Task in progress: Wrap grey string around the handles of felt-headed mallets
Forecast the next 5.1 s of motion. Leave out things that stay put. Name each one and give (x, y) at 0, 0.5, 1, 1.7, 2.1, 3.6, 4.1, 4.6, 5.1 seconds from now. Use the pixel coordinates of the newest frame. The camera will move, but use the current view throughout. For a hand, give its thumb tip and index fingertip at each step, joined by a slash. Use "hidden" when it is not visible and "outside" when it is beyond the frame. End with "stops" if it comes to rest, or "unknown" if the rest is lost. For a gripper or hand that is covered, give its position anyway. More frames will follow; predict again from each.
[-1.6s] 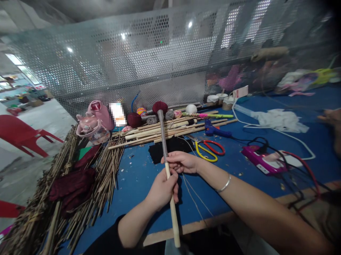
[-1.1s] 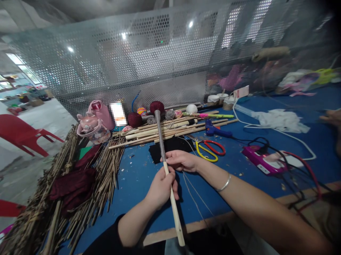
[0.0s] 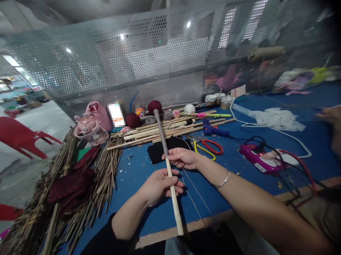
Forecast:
wooden mallet with maroon felt head: (167, 159) (165, 159) (165, 159) (164, 159) (165, 159) (156, 156) (155, 156) (151, 151) (151, 152)
grey string: (190, 184) (189, 184) (189, 185) (189, 186) (190, 186) hidden (178, 198) (175, 183) (176, 184)
left hand: (179, 177)/(179, 174) (179, 178)/(178, 175) (178, 180)/(177, 176) (180, 183)/(177, 179) (179, 183)/(176, 178) (156, 154)/(159, 164) (155, 153)/(159, 164) (151, 152)/(157, 164) (151, 153)/(157, 164)
right hand: (166, 159)/(164, 159) (164, 159)/(166, 160) (163, 159)/(168, 161) (166, 166)/(163, 164) (165, 160)/(167, 154) unknown

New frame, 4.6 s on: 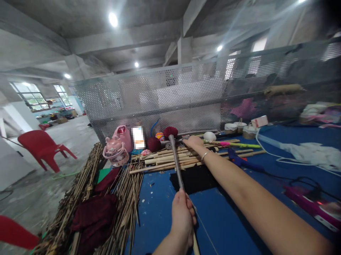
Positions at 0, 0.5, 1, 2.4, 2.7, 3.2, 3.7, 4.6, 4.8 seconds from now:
wooden mallet with maroon felt head: (180, 182) (180, 184) (180, 185) (181, 189) (183, 192) (186, 193) (185, 192) stops
grey string: (204, 228) (205, 230) (207, 233) outside (218, 251) (216, 250) (213, 248) (226, 243) (227, 241)
left hand: (181, 184)/(186, 199) (181, 184)/(187, 199) (181, 185)/(187, 199) (182, 187)/(187, 200) (185, 187)/(188, 200) (185, 186)/(190, 200) (185, 187)/(187, 195) (179, 190)/(183, 196) (190, 195)/(186, 195)
right hand: (183, 139)/(189, 141) (182, 145)/(184, 145) (179, 144)/(181, 147) outside/(275, 42) (201, 165)/(203, 158) (192, 211)/(183, 182) (189, 192)/(188, 184) (190, 190)/(198, 193) (190, 193)/(194, 195)

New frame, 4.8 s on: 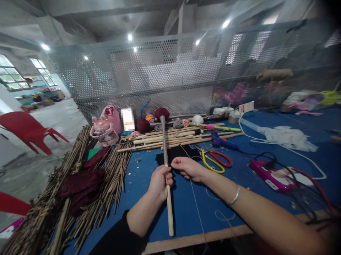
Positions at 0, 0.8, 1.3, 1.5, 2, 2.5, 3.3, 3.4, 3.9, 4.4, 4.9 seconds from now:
wooden mallet with maroon felt head: (166, 163) (176, 167) stops
grey string: (194, 198) (199, 200) stops
left hand: (170, 167)/(167, 167) (177, 167)/(182, 172) (185, 173)/(179, 176) (183, 173)/(182, 176) (182, 173)/(183, 175) (184, 176)/(181, 180) (185, 178)/(184, 179) (185, 177)/(181, 180) (186, 179)/(185, 182) (186, 179)/(186, 180) (184, 175)/(184, 178)
right hand: (170, 165)/(174, 167) (176, 165)/(175, 168) (177, 165)/(182, 168) (176, 164)/(177, 167) (177, 166)/(182, 170) (174, 166)/(177, 172) (174, 168)/(176, 170) (173, 168)/(177, 171) (175, 166)/(174, 169) stops

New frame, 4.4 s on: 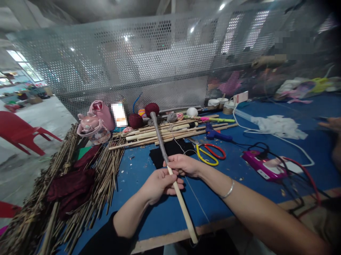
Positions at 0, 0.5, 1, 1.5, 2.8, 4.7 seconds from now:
wooden mallet with maroon felt head: (168, 164) (169, 165) (170, 165) (168, 164) (170, 163) (164, 156)
left hand: (179, 175)/(179, 175) (177, 171)/(178, 173) (178, 175)/(181, 175) (178, 174)/(178, 173) (182, 179)/(180, 179) (164, 107)/(157, 100)

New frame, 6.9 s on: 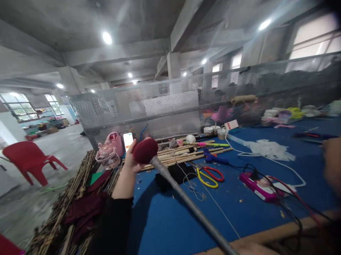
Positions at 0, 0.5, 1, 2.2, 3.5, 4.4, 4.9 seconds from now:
wooden mallet with maroon felt head: (184, 196) (176, 220) hidden (175, 187) stops
grey string: hidden hidden hidden (204, 208) (201, 213) stops
left hand: (137, 139)/(152, 139) (147, 167)/(158, 168) (157, 159)/(165, 162) (183, 196)/(176, 184) (185, 195)/(179, 185) (184, 197)/(177, 183) (184, 195)/(180, 185)

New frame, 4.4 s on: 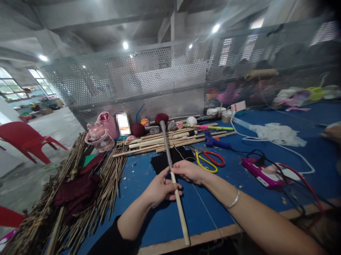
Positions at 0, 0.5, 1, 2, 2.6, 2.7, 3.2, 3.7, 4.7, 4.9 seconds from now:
wooden mallet with maroon felt head: (172, 171) (170, 172) (171, 171) (170, 165) (170, 165) (170, 166) (173, 168) (173, 171) (170, 170) (169, 170)
grey string: (201, 200) (201, 202) (201, 202) (197, 193) (197, 192) (197, 193) (203, 201) (200, 202) stops
left hand: (181, 184)/(174, 168) (181, 183)/(177, 171) (180, 183)/(174, 167) (145, 130)/(141, 122) (145, 131)/(141, 122) (145, 131)/(141, 122) (181, 178)/(172, 186) (181, 180)/(183, 184) (178, 177)/(181, 180) (179, 179)/(176, 183)

